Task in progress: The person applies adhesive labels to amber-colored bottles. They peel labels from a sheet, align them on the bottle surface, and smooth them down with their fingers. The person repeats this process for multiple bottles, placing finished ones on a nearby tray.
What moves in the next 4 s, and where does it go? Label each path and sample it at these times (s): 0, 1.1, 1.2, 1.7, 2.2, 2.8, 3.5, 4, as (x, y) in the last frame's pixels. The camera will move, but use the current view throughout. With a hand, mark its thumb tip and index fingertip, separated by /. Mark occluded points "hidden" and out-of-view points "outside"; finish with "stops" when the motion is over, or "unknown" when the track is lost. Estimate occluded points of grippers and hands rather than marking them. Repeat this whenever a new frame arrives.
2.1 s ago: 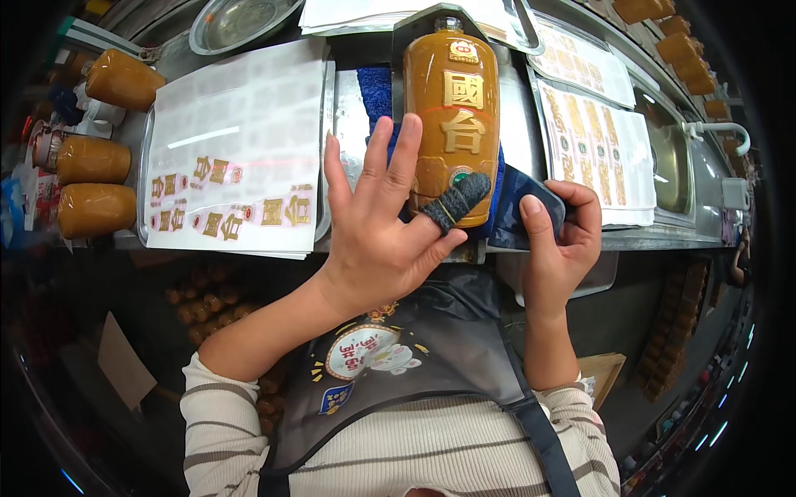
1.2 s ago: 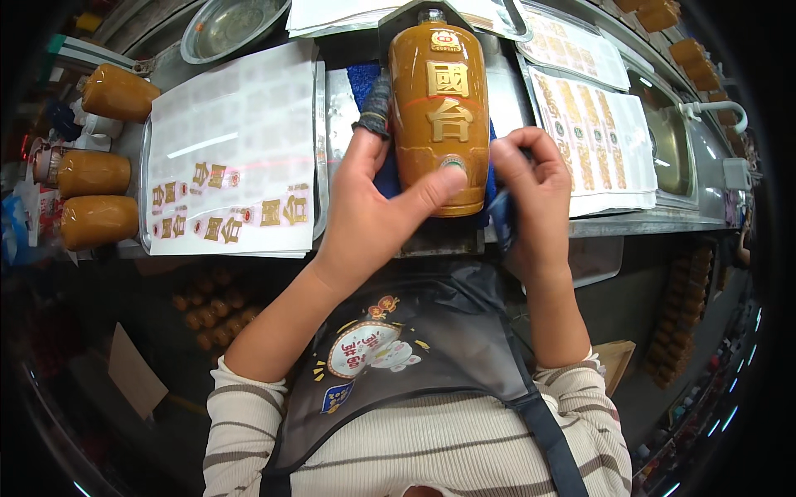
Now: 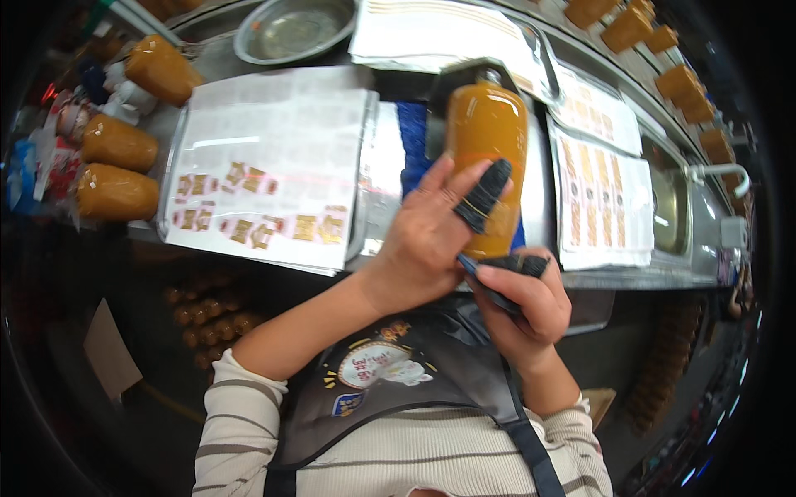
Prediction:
dark blue squeegee: (490, 283) (574, 224) (583, 201) (636, 212) (538, 312) (531, 305) (506, 302) (507, 305)
thin gold strip label: hidden hidden hidden (578, 119) (482, 253) (474, 248) stops
left hand: (468, 251)/(492, 203) (353, 22)/(332, 11) (353, 15)/(334, 4) (559, 100)/(539, 50) (448, 250)/(428, 238) (433, 232)/(422, 203) (465, 247)/(440, 180) (455, 291)/(440, 263)
right hand: (479, 283)/(483, 272) (578, 213)/(589, 202) (594, 190)/(595, 172) (606, 144)/(587, 147) (520, 255)/(523, 263) (518, 249)/(520, 257) (487, 244)/(509, 248) (493, 245)/(512, 247)

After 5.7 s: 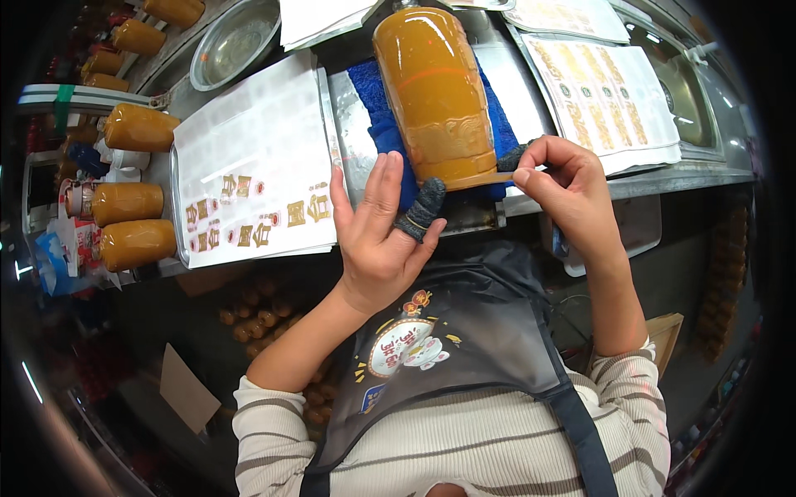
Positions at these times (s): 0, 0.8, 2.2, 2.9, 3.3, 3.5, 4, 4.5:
dark blue squeegee: (558, 242) (549, 239) (552, 243) (544, 242) (557, 239) (556, 236) (539, 240) (547, 238)
left hand: (433, 223)/(410, 221) (437, 193)/(426, 143) (431, 226)/(411, 203) (455, 189)/(432, 139) (431, 225)/(413, 205) (440, 216)/(430, 201) (450, 199)/(428, 148) (442, 216)/(436, 195)
right hand: (516, 172)/(525, 178) (507, 179)/(510, 181) (507, 180)/(515, 183) (498, 178)/(505, 179) (512, 170)/(517, 178) (512, 168)/(517, 175) (497, 178)/(502, 182) (504, 175)/(510, 179)

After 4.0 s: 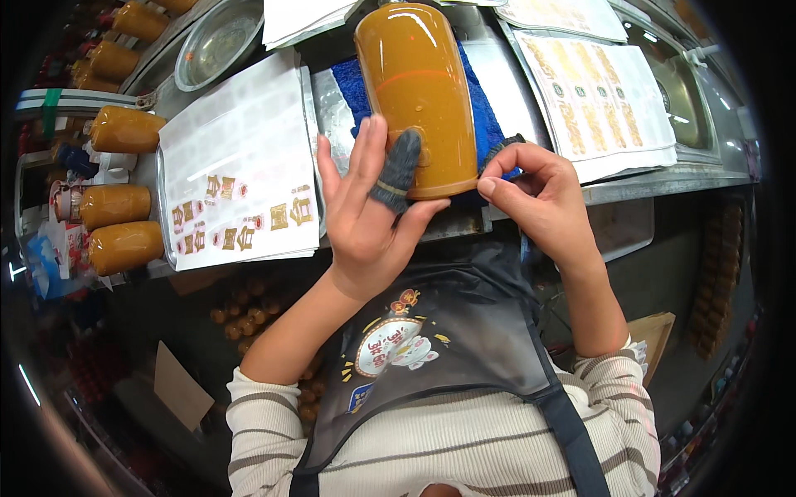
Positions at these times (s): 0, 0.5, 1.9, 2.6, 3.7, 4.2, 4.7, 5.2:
dark blue squeegee: (525, 246) (533, 244) (467, 256) (474, 258) hidden hidden (570, 26) (603, 32)
left hand: (433, 203)/(410, 152) (425, 220)/(419, 200) (418, 222)/(410, 204) (405, 221)/(409, 188) (416, 198)/(401, 146) (414, 193)/(381, 121) (413, 205)/(383, 132) (434, 204)/(369, 109)
right hand: (482, 182)/(487, 186) (489, 179)/(495, 183) (447, 187)/(483, 147) (459, 187)/(478, 154) (453, 231)/(438, 216) (452, 223)/(448, 201) outside outside

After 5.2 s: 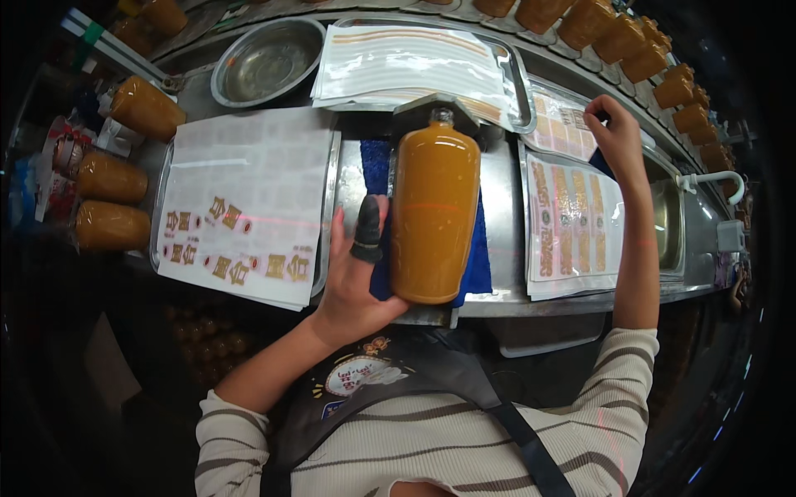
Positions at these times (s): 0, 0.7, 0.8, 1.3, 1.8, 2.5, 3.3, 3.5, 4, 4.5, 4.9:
dark blue squeegee: (602, 162) (506, 213) (507, 219) (494, 258) (482, 292) (481, 289) (485, 280) (482, 284) (481, 285) (481, 284) (492, 277)
square gold character label: (587, 121) (437, 195) (440, 194) (429, 192) (437, 192) (439, 186) stops
left hand: (412, 291)/(385, 205) (421, 226)/(387, 165) (437, 215)/(409, 182) (419, 218)/(408, 192) (425, 222)/(415, 178) (426, 217)/(414, 175) (416, 212)/(412, 173) (423, 214)/(415, 178) (423, 216)/(414, 175) (423, 215)/(416, 175) (426, 216)/(412, 194)
right hand: (590, 117)/(592, 114) (441, 172)/(425, 146) (445, 160)/(437, 134) (446, 220)/(476, 187) (451, 223)/(479, 186) (453, 219)/(477, 186) (465, 208)/(483, 183) (455, 212)/(481, 185) (455, 211)/(481, 184) (456, 210)/(482, 183) (475, 200)/(486, 187)

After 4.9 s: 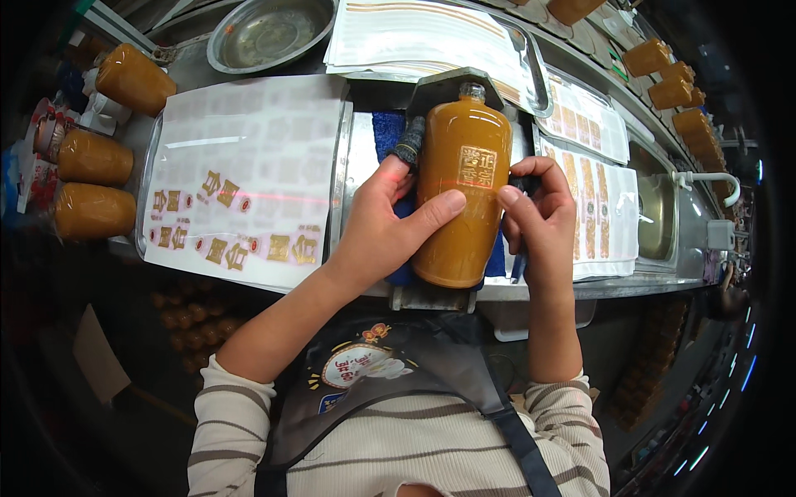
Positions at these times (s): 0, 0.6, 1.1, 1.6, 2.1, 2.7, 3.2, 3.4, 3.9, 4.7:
dark blue squeegee: (519, 265) (517, 142) (457, 191) (504, 233) (517, 208) (555, 156) (527, 180) (525, 158) (501, 152) (546, 156)
left hand: (462, 197)/(441, 172) (472, 212)/(444, 168) (410, 179)/(417, 192) (448, 157)/(446, 164) (468, 160)/(449, 154) (436, 141)/(419, 114) (475, 151)/(454, 122) (470, 148)/(451, 121) (463, 173)/(443, 133) (439, 182)/(413, 128)
right hand: (507, 184)/(516, 172) (511, 141)/(522, 118) (458, 218)/(445, 213) (501, 239)/(507, 215) (510, 202)/(525, 178) (535, 152)/(552, 130) (516, 175)/(529, 152) (515, 153)/(526, 127) (488, 149)/(492, 128) (533, 151)/(551, 134)

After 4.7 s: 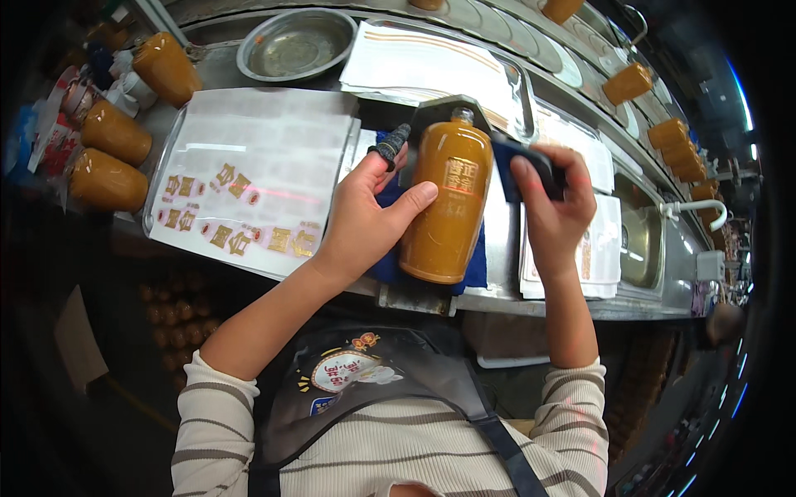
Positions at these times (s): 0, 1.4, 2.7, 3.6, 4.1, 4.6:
amber bottle with gold characters: (446, 199) (204, 369) (187, 336) hidden hidden hidden
dark blue squeegee: (525, 170) (326, 285) (511, 330) (510, 288) hidden hidden
plain amber bottle: (165, 70) (165, 70) (165, 70) (151, 43) (446, 231) (444, 203)
left hand: (431, 190)/(412, 144) (204, 368)/(200, 374) (186, 337)/(186, 336) (176, 33)/(136, 39) (488, 193)/(450, 168) (457, 154)/(418, 142)
right hand: (513, 166)/(530, 152) (335, 312)/(305, 252) (485, 275)/(497, 203) (492, 251)/(509, 204) (437, 306)/(488, 239) (470, 289)/(498, 202)

